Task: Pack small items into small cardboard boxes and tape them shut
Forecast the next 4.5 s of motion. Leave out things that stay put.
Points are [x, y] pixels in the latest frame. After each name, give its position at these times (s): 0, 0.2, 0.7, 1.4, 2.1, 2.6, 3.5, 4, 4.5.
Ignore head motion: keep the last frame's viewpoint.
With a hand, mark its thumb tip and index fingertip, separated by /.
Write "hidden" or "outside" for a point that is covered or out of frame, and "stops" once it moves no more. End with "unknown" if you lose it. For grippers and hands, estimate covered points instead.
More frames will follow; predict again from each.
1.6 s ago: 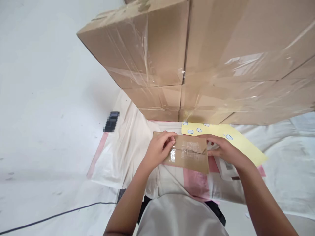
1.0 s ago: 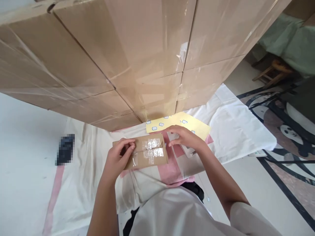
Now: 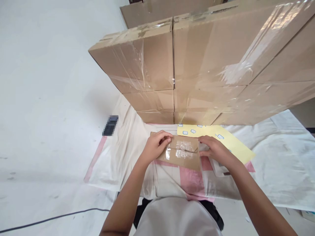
small taped cardboard box: [178, 151] [176, 152] [175, 157] [184, 173] hidden hidden hidden hidden hidden
small oblong cardboard box: hidden hidden hidden hidden hidden hidden hidden [134, 87] [132, 78]
left hand: [169, 139]/[173, 138] [168, 138]/[171, 137] [168, 140]/[172, 139] [173, 138]/[177, 138] [171, 134]/[171, 134] [156, 157]/[157, 158] [152, 156]/[154, 157] [130, 104]/[129, 102] unknown
right hand: [196, 151]/[193, 142] [198, 150]/[197, 136] [203, 155]/[205, 132] [191, 170]/[194, 141] [245, 214]/[260, 197] unknown

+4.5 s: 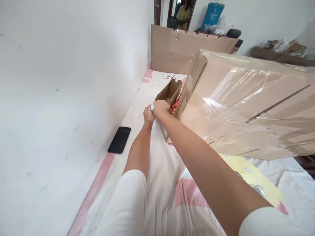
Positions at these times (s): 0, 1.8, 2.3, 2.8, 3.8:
small oblong cardboard box: [169, 94] outside outside outside [237, 235]
white tube with cap: hidden outside outside [203, 229] hidden
right hand: [156, 106]/[158, 105] outside unknown

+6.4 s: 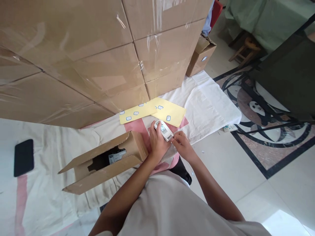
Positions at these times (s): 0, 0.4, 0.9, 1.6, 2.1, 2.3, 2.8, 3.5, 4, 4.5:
small oblong cardboard box: [107, 162] [107, 162] [107, 162] [106, 159] [103, 155] [104, 155] [102, 155] [106, 155] [110, 151] [113, 149]
left hand: [171, 137]/[160, 121] [172, 136]/[161, 121] [120, 185]/[126, 182] [117, 169]/[110, 158] [119, 172]/[111, 158] [118, 173]/[107, 159] [119, 173]/[96, 164] [117, 170]/[99, 159] [117, 164]/[105, 154] [117, 163]/[108, 151]
right hand: [172, 139]/[176, 144] [172, 139]/[175, 143] [167, 160]/[169, 163] [112, 159]/[120, 133] [115, 151]/[118, 131] [117, 149]/[120, 130] [118, 144]/[118, 127] [120, 161]/[119, 152] [172, 120]/[170, 114] [170, 120]/[171, 120]

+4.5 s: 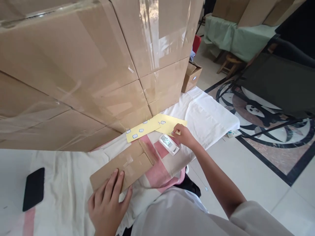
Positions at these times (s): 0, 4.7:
small oblong cardboard box: [123, 168] [197, 85]
left hand: [128, 183]/[121, 171] [42, 145]/[46, 145]
right hand: [174, 134]/[175, 134] [12, 145]/[24, 131]

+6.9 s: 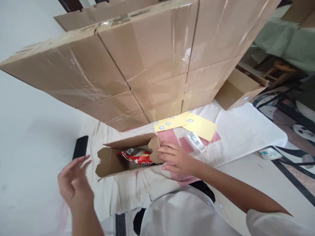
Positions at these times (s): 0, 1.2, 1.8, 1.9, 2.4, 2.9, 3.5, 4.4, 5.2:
small cardboard box with notched flaps: [129, 156] [140, 149] [136, 155] stops
right hand: [162, 169]/[157, 160] [192, 147]/[189, 142] [200, 142]/[205, 148] [200, 144]/[209, 148] [208, 152]/[211, 156] [211, 157]/[212, 161] [205, 153]/[204, 157] [210, 163]/[209, 168] [180, 151]/[180, 150]

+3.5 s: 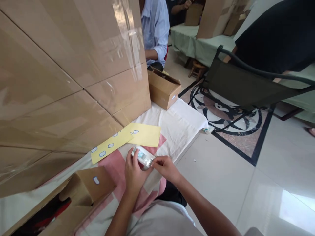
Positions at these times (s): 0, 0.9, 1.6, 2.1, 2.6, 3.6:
small cardboard box with notched flaps: [66, 206] [66, 206] [66, 206] outside outside outside
left hand: [151, 162]/[138, 149] [144, 175]/[142, 166] unknown
right hand: [151, 164]/[151, 168] [155, 175]/[155, 182] [110, 187]/[113, 183] [39, 226]/[31, 218] [39, 223]/[22, 212] [154, 136]/[162, 129]

